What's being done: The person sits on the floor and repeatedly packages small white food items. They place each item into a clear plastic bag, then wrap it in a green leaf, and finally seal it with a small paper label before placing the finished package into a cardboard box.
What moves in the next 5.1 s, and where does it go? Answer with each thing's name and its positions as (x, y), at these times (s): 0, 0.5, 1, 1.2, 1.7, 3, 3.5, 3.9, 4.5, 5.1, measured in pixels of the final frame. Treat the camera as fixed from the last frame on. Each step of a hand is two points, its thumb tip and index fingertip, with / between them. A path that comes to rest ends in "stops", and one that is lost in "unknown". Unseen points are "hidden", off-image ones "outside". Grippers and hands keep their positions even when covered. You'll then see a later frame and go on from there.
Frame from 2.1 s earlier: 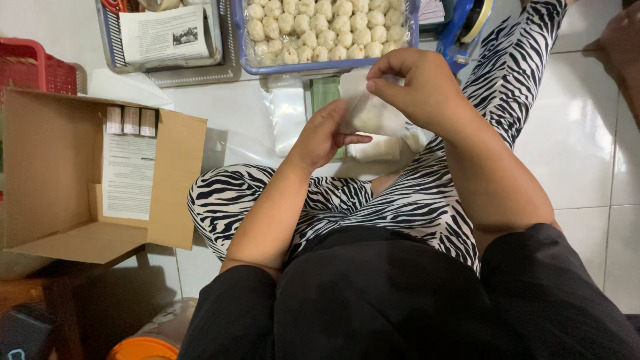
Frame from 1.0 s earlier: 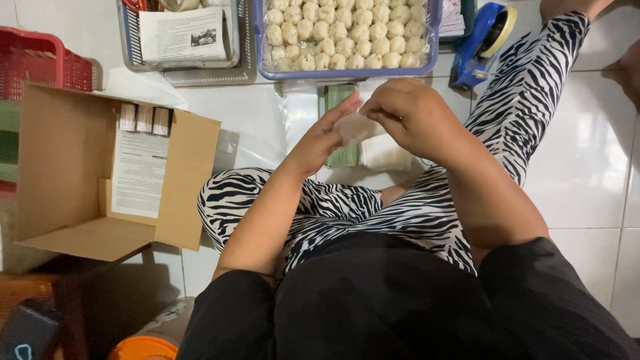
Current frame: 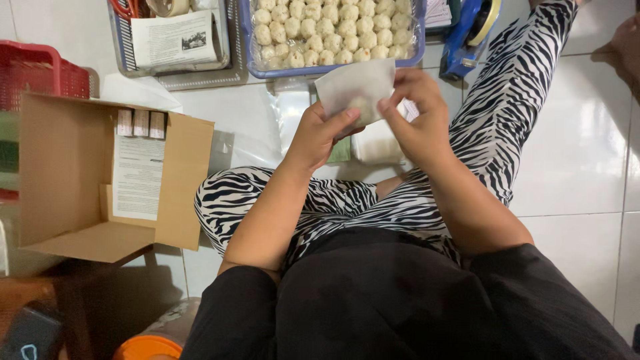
white translucent wrapper with a food ball: (356, 94) (358, 112) (357, 112) (360, 107) (363, 116) (376, 134) (367, 122) (345, 109) (348, 111) (352, 120)
green leaf wrapper: hidden hidden hidden hidden hidden (332, 124) (318, 102) (344, 116) (346, 118) (354, 142)
left hand: (352, 112)/(357, 97) (369, 125)/(369, 103) (371, 124)/(365, 113) (367, 114)/(367, 119) (359, 109)/(360, 103) (337, 118)/(316, 114) (314, 107)/(315, 100) (307, 104)/(340, 101) (350, 115)/(357, 103) (347, 117)/(357, 111)
right hand: (379, 104)/(390, 100) (369, 104)/(371, 96) (367, 103)/(367, 94) (370, 102)/(368, 94) (365, 110)/(365, 104) (375, 134)/(376, 125) (369, 125)/(372, 109) (348, 110)/(352, 98) (357, 115)/(360, 108) (369, 142)/(341, 138)

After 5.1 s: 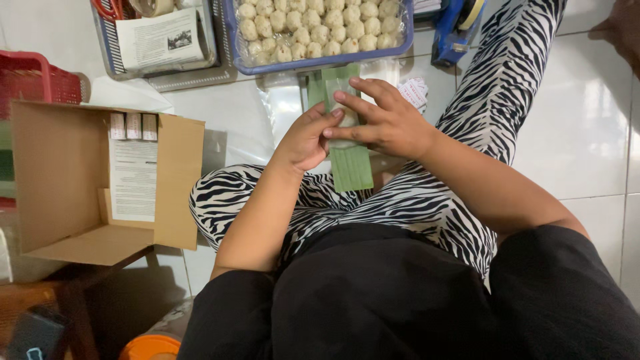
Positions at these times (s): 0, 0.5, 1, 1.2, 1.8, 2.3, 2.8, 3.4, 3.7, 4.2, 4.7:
green leaf wrapper: (346, 135) (362, 110) (364, 114) (369, 110) (373, 111) (361, 112) (360, 123) (347, 114) (337, 111) (335, 112) (366, 105)
left hand: (338, 110)/(347, 103) (343, 115)/(360, 109) (359, 136)/(356, 111) (354, 134)/(337, 117) (357, 135)/(351, 132) (350, 124)/(348, 110) (350, 128)/(351, 116) (335, 113)/(337, 106) (320, 110)/(324, 102) (332, 122)/(328, 101) (289, 97)/(261, 92)
right hand: (361, 134)/(331, 131) (355, 128)/(365, 103) (368, 117)/(365, 109) (377, 113)/(373, 104) (380, 109)/(374, 102) (370, 119)/(364, 108) (369, 122)/(368, 116) (346, 145)/(345, 121) (345, 140)/(330, 116) (345, 119)/(339, 100) (372, 105)/(370, 95)

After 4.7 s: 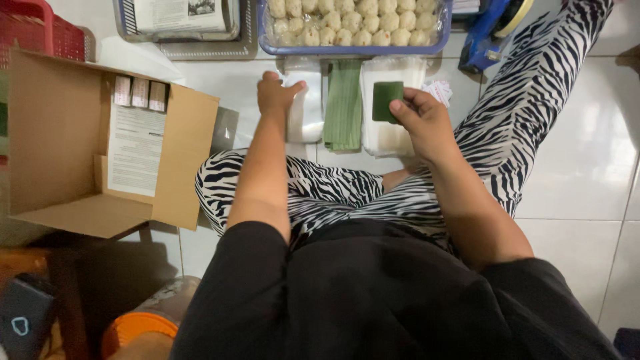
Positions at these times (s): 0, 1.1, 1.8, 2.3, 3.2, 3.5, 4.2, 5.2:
green leaf wrapper: (387, 102) (362, 111) (360, 108) (365, 108) (324, 104) (324, 103) (346, 105) (350, 105)
clear plastic bag: (303, 100) (313, 84) (352, 93) (363, 100) (336, 99) (335, 98) (356, 101) (354, 104)
small paper label with red print: hidden hidden hidden (438, 98) (431, 96) (431, 95) (373, 97) (351, 106)
left hand: (304, 83)/(275, 74) (309, 82)/(313, 61) (360, 108)/(350, 90) (360, 111)/(358, 93) (320, 103)/(324, 95) (319, 102)/(323, 94) (341, 107)/(346, 95) (348, 107)/(342, 85)
right hand: (394, 103)/(392, 92) (373, 110)/(365, 105) (382, 104)/(363, 102) (380, 105)/(367, 102) (424, 101)/(434, 94) (422, 103)/(439, 91) (381, 96)/(381, 90) (364, 108)/(365, 101)

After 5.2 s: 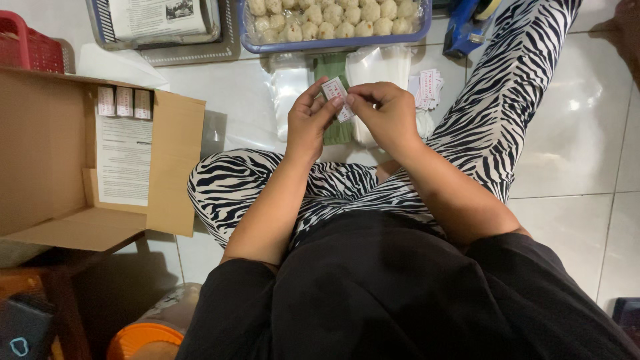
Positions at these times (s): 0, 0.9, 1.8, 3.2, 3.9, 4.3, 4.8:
green leaf wrapper: (337, 98) (343, 99) (351, 103) (356, 122) (345, 104) (353, 112) (350, 120)
clear plastic bag: (341, 97) (347, 98) (351, 107) (360, 120) (348, 103) (353, 112) (350, 120)
small paper label with red print: (338, 99) (342, 102) (350, 116) (369, 117) hidden hidden hidden
left hand: (336, 100)/(328, 79) (340, 103)/(331, 81) (351, 110)/(344, 96) (351, 110)/(353, 101) (345, 104)/(348, 97) (347, 126)/(347, 104) (355, 130)/(349, 108)
right hand: (352, 100)/(352, 93) (359, 96)/(358, 85) (361, 110)/(363, 87) (362, 119)/(367, 105) (360, 135)/(352, 120) (359, 125)/(359, 99) (368, 119)/(362, 107)

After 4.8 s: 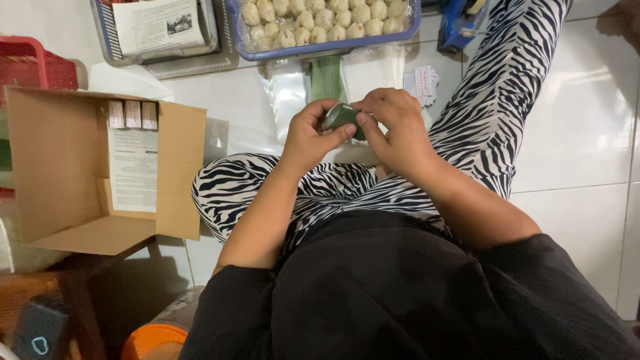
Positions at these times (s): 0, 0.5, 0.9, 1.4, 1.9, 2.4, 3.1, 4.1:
green leaf wrapper: (345, 120) (342, 125) (338, 125) (343, 115) (353, 107) (342, 100) (347, 111) (349, 127)
clear plastic bag: (345, 120) (342, 125) (338, 125) (343, 114) (353, 107) (342, 99) (347, 111) (349, 127)
small paper label with red print: hidden hidden hidden hidden hidden (336, 95) hidden (350, 126)
left hand: (351, 130)/(344, 109) (339, 128)/(334, 112) (335, 127)/(331, 110) (339, 121)/(333, 99) (350, 111)/(342, 95) (336, 119)/(339, 109) (346, 125)/(336, 107) (342, 153)/(333, 109)
right hand: (361, 118)/(354, 106) (479, 24)/(491, 18) (464, 26)/(466, 25) (447, 49)/(451, 53) (366, 99)/(380, 51) (375, 117)/(396, 61) (351, 115)/(373, 77) (361, 150)/(359, 109)

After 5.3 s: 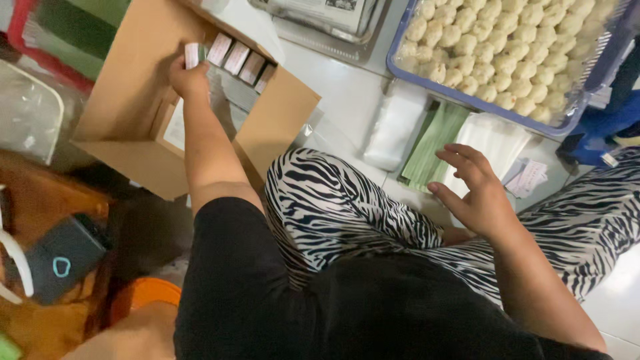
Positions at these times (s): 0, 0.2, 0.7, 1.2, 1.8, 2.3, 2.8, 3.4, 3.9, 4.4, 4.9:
green leaf wrapper: (196, 55) (196, 53) (203, 47) (207, 42) stops
clear plastic bag: (194, 55) (195, 53) (202, 47) (206, 42) stops
small paper label with red print: (191, 55) (193, 52) (201, 46) (206, 42) stops
white translucent wrapper sheet: (487, 155) (487, 155) (487, 155) (487, 155) (492, 170) (491, 176) (473, 191) outside (478, 84) (449, 46) (477, 143)
small white food ball: hidden hidden hidden hidden hidden hidden hidden hidden hidden (425, 70) (447, 126)
left hand: (208, 49)/(186, 40) (200, 51)/(172, 38) (194, 46)/(189, 48) (173, 39)/(161, 25) (438, 155)/(436, 141) (437, 149)/(437, 161) (429, 155)/(424, 157) (331, 85)/(334, 81) (349, 82)/(351, 78) (355, 75)/(356, 71) (405, 109)/(407, 96)
right hand: (432, 188)/(440, 154) (423, 186)/(428, 154) (415, 187)/(418, 159) (469, 170)/(498, 177) (484, 164)/(485, 164) (466, 153)/(459, 151) (470, 157)/(454, 142) (612, 81)/(600, 79) (412, 83)/(419, 76) (420, 53)/(409, 50) (467, 121)/(452, 109)

